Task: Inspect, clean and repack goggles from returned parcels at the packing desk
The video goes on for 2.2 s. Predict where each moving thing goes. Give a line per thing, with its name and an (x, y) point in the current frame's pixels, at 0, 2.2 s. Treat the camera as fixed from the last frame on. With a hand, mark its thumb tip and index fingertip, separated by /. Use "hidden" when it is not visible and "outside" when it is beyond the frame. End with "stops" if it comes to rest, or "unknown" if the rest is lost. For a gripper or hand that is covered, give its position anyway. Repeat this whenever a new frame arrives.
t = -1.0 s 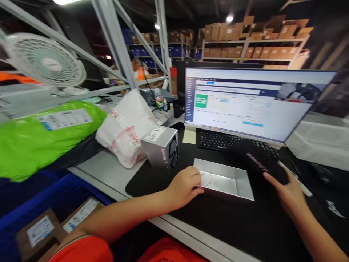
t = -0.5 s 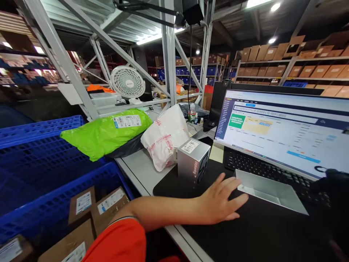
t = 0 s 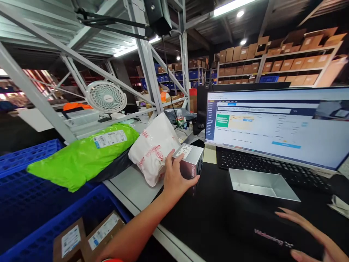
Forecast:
silver product box sleeve: (190, 161) (201, 165)
black goggles case: (268, 231) (266, 216)
left hand: (194, 174)/(183, 154) (266, 244)/(251, 185)
right hand: (287, 236)/(281, 215) (322, 222)/(304, 191)

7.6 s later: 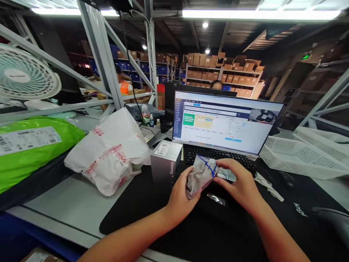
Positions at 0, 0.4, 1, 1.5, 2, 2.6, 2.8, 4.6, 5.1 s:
grey pouch with blue drawstring: (200, 175) (204, 186) (196, 183) (193, 183) (201, 186) (203, 183) (203, 183) (221, 182) (222, 177)
left hand: (197, 188)/(192, 168) (206, 197)/(201, 172) (193, 190)/(200, 186) (193, 185)/(194, 182) (201, 193)/(193, 192) (196, 190)/(197, 193) (195, 193)/(198, 197) (194, 174)/(197, 182) (187, 178)/(191, 182)
right hand: (216, 175)/(216, 162) (218, 181)/(212, 184) (218, 186)/(210, 188) (213, 215)/(200, 210) (214, 186)/(212, 187) (216, 183)/(216, 185) (217, 186)/(215, 188) (239, 186)/(236, 181) unknown

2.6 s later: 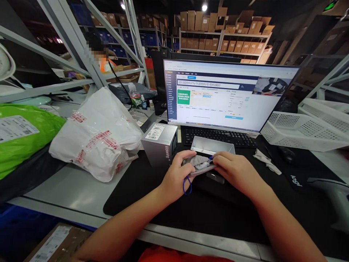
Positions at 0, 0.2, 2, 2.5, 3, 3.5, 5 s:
grey pouch with blue drawstring: (200, 166) (200, 166) (222, 164) (223, 159) (197, 163) (203, 164) (203, 164)
left hand: (193, 173)/(194, 175) (192, 175)/(195, 179) (190, 158)/(194, 164) (182, 162)/(187, 166) (184, 198)/(190, 174) (211, 138)/(214, 135) (199, 143)/(211, 137)
right hand: (214, 164)/(214, 167) (215, 167)/(213, 169) (239, 167)/(236, 161) unknown

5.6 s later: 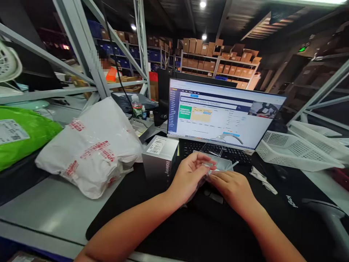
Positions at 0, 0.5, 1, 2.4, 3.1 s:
clear goggles with grey arms: (219, 160) (230, 175) (230, 178) (216, 164) (224, 169)
light grey cleaning cloth: (263, 180) (263, 180) hidden (282, 165) (245, 184)
left hand: (210, 166)/(210, 161) (213, 180)/(223, 168) (213, 179)/(222, 169) (204, 166)/(208, 154) (213, 180)/(216, 172)
right hand: (212, 179)/(208, 178) (263, 164)/(263, 159) (253, 166)/(243, 162) (286, 156)/(280, 166) (219, 185)/(220, 186)

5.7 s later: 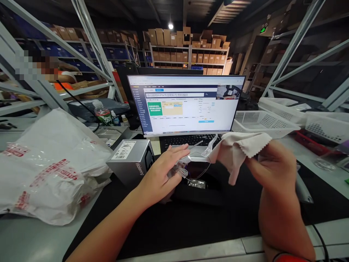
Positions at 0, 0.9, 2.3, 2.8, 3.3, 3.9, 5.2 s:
clear goggles with grey arms: (195, 162) (185, 176) (206, 171) (172, 132) (206, 161) (207, 160) (201, 152)
light grey cleaning cloth: (238, 149) (204, 186) (223, 178) (264, 141) (236, 144) (202, 149) (266, 141)
left hand: (177, 169)/(191, 152) (178, 170)/(184, 164) unknown
right hand: (239, 153)/(236, 146) (207, 184)/(216, 179) (226, 186)/(237, 169) (270, 128)/(288, 119) unknown

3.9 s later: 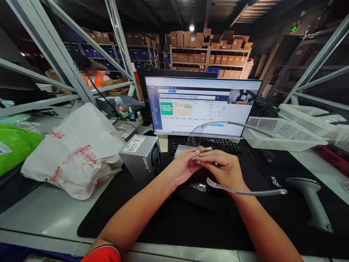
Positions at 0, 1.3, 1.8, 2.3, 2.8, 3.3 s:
clear goggles with grey arms: (208, 164) (202, 155) (207, 161) (201, 165) (200, 153) (194, 158)
light grey cleaning cloth: (204, 151) (276, 152) (261, 160) (211, 151) (224, 156) (204, 160)
left hand: (201, 151)/(202, 149) (187, 155)/(194, 145) (186, 160)/(196, 150) (191, 161)/(198, 153) (180, 152)/(188, 142) (183, 156)/(189, 144)
right hand: (201, 161)/(198, 162) (280, 142)/(285, 137) (272, 153)/(274, 147) (219, 170)/(208, 164) (233, 146)/(228, 142) (211, 153)/(205, 148)

